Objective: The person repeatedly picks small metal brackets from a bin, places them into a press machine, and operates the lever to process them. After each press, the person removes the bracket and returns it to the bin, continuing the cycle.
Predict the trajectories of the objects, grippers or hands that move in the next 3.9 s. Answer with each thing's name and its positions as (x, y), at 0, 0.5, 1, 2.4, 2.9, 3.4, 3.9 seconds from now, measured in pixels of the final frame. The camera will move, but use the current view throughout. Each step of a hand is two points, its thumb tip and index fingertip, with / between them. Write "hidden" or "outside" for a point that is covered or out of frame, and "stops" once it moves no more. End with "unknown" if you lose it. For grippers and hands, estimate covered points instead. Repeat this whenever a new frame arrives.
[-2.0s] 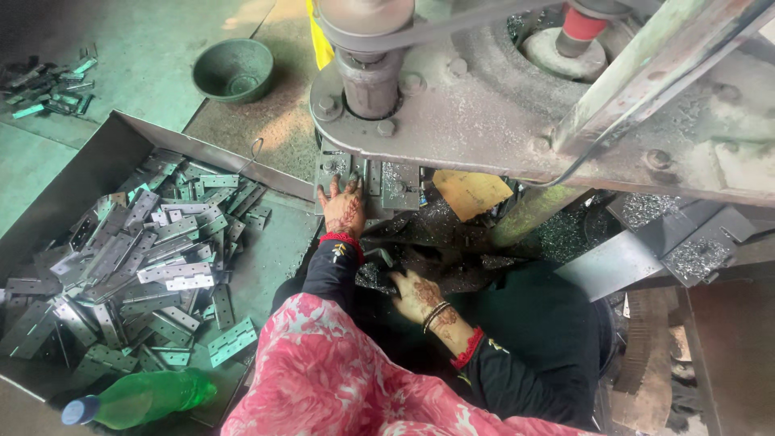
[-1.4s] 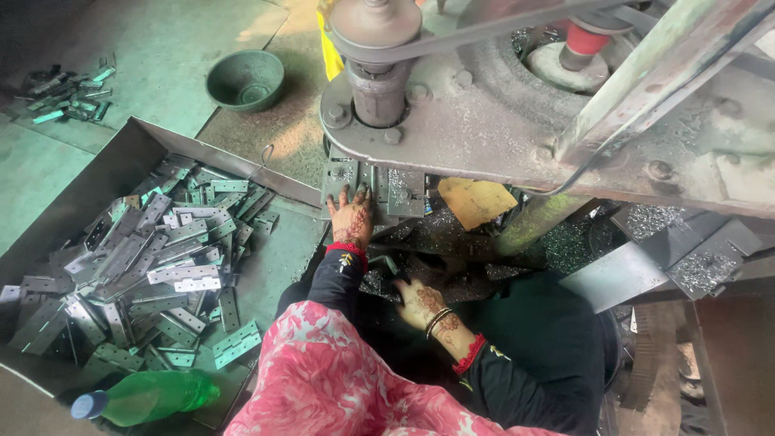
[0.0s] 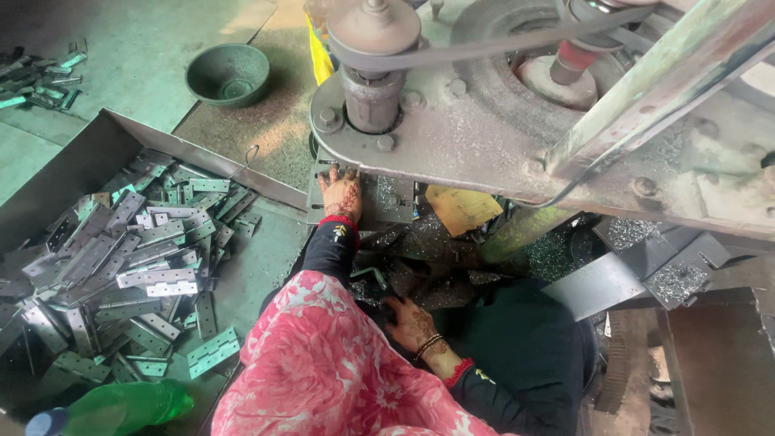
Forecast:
bent metal press lever: (380, 281) (379, 271) (379, 265) (364, 264) stops
steel hinge bracket: (356, 176) (357, 174) (336, 179) hidden hidden hidden hidden
steel hinge bracket: hidden hidden hidden (236, 293) (250, 290) stops
left hand: (355, 184)/(359, 169) (356, 190)/(360, 170) (344, 209)/(339, 191) (251, 311)/(239, 295) (259, 305)/(249, 286) (258, 292)/(248, 273) (253, 296)/(245, 281)
right hand: (386, 325)/(384, 297) (388, 315)/(387, 289) (388, 305)/(389, 279) (386, 303)/(385, 285) (388, 303)/(384, 284) (392, 311)/(387, 292) (386, 310)/(386, 291)

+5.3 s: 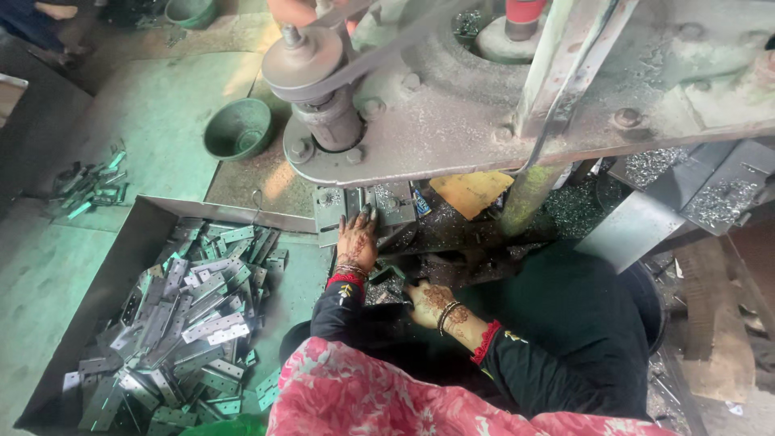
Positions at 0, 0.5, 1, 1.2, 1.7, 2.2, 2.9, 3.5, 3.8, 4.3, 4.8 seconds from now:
steel hinge bracket: (362, 206) (361, 206) (360, 200) (360, 207) (360, 201) (361, 202) (358, 196) (359, 196) (359, 205) (356, 223) (371, 225)
left hand: (373, 237)/(376, 211) (367, 232)/(377, 210) (364, 231)/(368, 206) (361, 227)/(361, 208) (362, 222)/(362, 203) (359, 219)/(362, 200) (360, 215)/(360, 195) (362, 210)/(359, 187) (362, 229)/(360, 211) (358, 247)/(361, 229) (338, 236)/(338, 224)
right hand: (411, 313)/(409, 290) (413, 316)/(405, 290) (425, 330)/(414, 299) (418, 320)/(412, 294) (413, 309)/(409, 286) (423, 322)/(415, 295) (414, 310)/(409, 285) (428, 325)/(417, 299) (410, 312)/(406, 289) (409, 312)/(405, 291) (394, 243)/(400, 216)

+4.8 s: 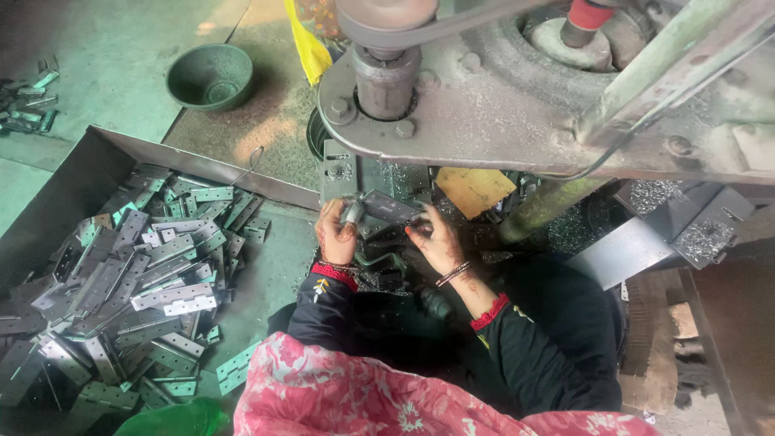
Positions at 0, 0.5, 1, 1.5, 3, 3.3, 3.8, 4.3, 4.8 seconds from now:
steel hinge bracket: (387, 208) (373, 213) (369, 192) (372, 185) (370, 176) (368, 174) hidden hidden hidden
steel hinge bracket: hidden hidden hidden hidden hidden hidden hidden (244, 346) (222, 329)
left hand: (353, 215)/(354, 202) (365, 209)/(360, 188) (372, 214)/(369, 192) (372, 203)/(370, 181) (368, 199)/(370, 177) (370, 192)/(369, 167) (267, 259)/(261, 240) (263, 351)/(245, 315) (236, 338)/(222, 307)
right hand: (407, 231)/(417, 204) (393, 232)/(390, 216) (416, 315)/(409, 280) (419, 312)/(411, 283) (414, 300)/(409, 275) (416, 317)/(409, 289) (405, 306)/(401, 283) stops

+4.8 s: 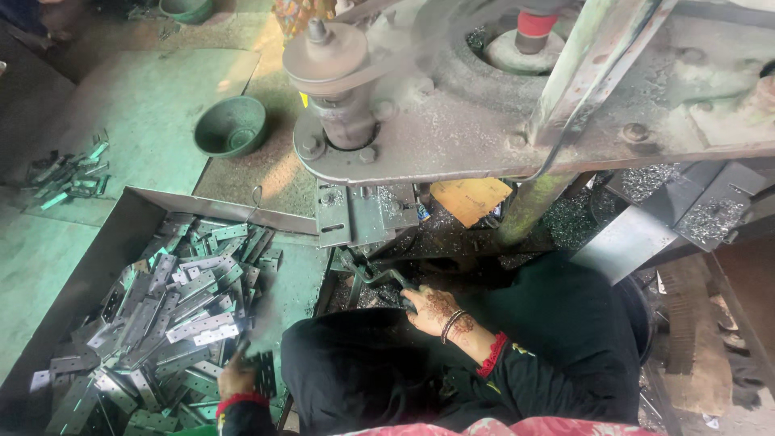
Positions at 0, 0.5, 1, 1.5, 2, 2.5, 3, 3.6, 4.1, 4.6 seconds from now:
steel hinge bracket: (248, 351) (365, 230) (366, 213) (369, 210) (368, 206) (366, 207) (369, 198) (362, 224) (358, 227) (377, 219)
left hand: (262, 359)/(248, 331) (354, 245)/(373, 225) (371, 240)/(374, 221) (374, 240)/(367, 215) (367, 223)/(364, 205) (367, 223)/(364, 203) (371, 212)/(365, 191) (376, 249)/(364, 238) (350, 240)/(345, 228) (350, 238)/(341, 217)
right hand: (409, 314)/(405, 293) (412, 318)/(407, 295) (413, 319)/(408, 293) (425, 324)/(415, 299) (424, 325)/(413, 297) (422, 323)/(413, 296) (429, 331)/(416, 301) (409, 312)/(406, 289) (402, 293)/(401, 249) (401, 232)/(402, 217)

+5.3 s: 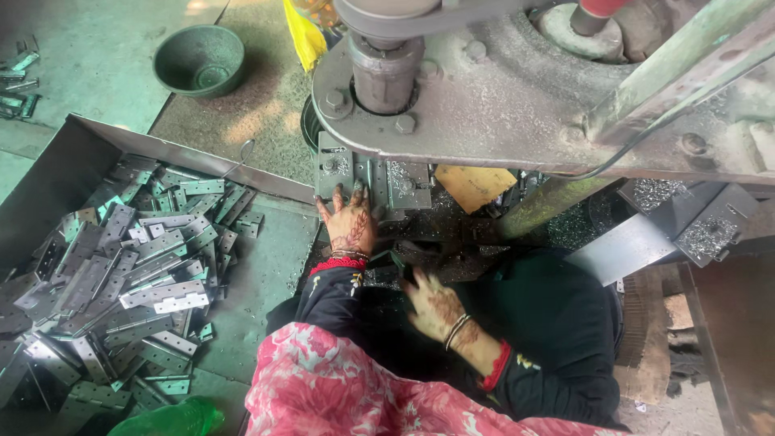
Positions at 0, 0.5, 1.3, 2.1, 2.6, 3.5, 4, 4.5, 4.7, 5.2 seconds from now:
bent metal press lever: (397, 260) (395, 254) (391, 270) (380, 264) (393, 276) (362, 271) (366, 264) (381, 260) stops
steel hinge bracket: (368, 184) (367, 177) (363, 167) (358, 160) (358, 157) hidden hidden hidden hidden hidden
steel hinge bracket: hidden hidden hidden hidden hidden (197, 265) (211, 274) (353, 193) (357, 184) (358, 175)
left hand: (375, 210)/(367, 185) (376, 202)/(363, 181) (361, 194)/(362, 171) (360, 189)/(361, 172) (367, 188)/(369, 170) (211, 276)/(210, 259) (221, 289)/(223, 268) (367, 229)/(374, 209) (357, 226)/(359, 203) (362, 207)/(360, 200)
right hand: (410, 313)/(403, 277) (410, 296)/(406, 270) (414, 314)/(406, 286) (410, 307)/(404, 278) (420, 319)/(413, 290) (411, 304)/(400, 282) (403, 301)/(395, 280) (398, 299)/(394, 272) stops

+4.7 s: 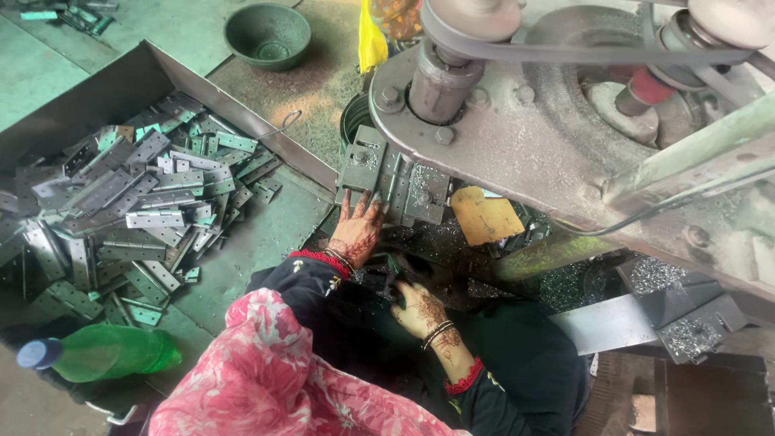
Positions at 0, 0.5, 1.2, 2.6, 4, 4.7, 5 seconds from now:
steel hinge bracket: (389, 189) (391, 181) (395, 173) (396, 172) (400, 207) (392, 187) (394, 180)
left hand: (376, 226)/(385, 207) (386, 212)/(385, 205) (385, 201)/(393, 180) (391, 188)/(398, 165) (378, 204)/(383, 194) (383, 215)/(390, 193) (385, 211)/(392, 189)
right hand: (393, 308)/(398, 283) (394, 307)/(397, 281) (402, 310)/(405, 286) (394, 325)/(393, 297) (420, 231)/(431, 210) (404, 269)/(407, 246) (395, 322)/(397, 293)

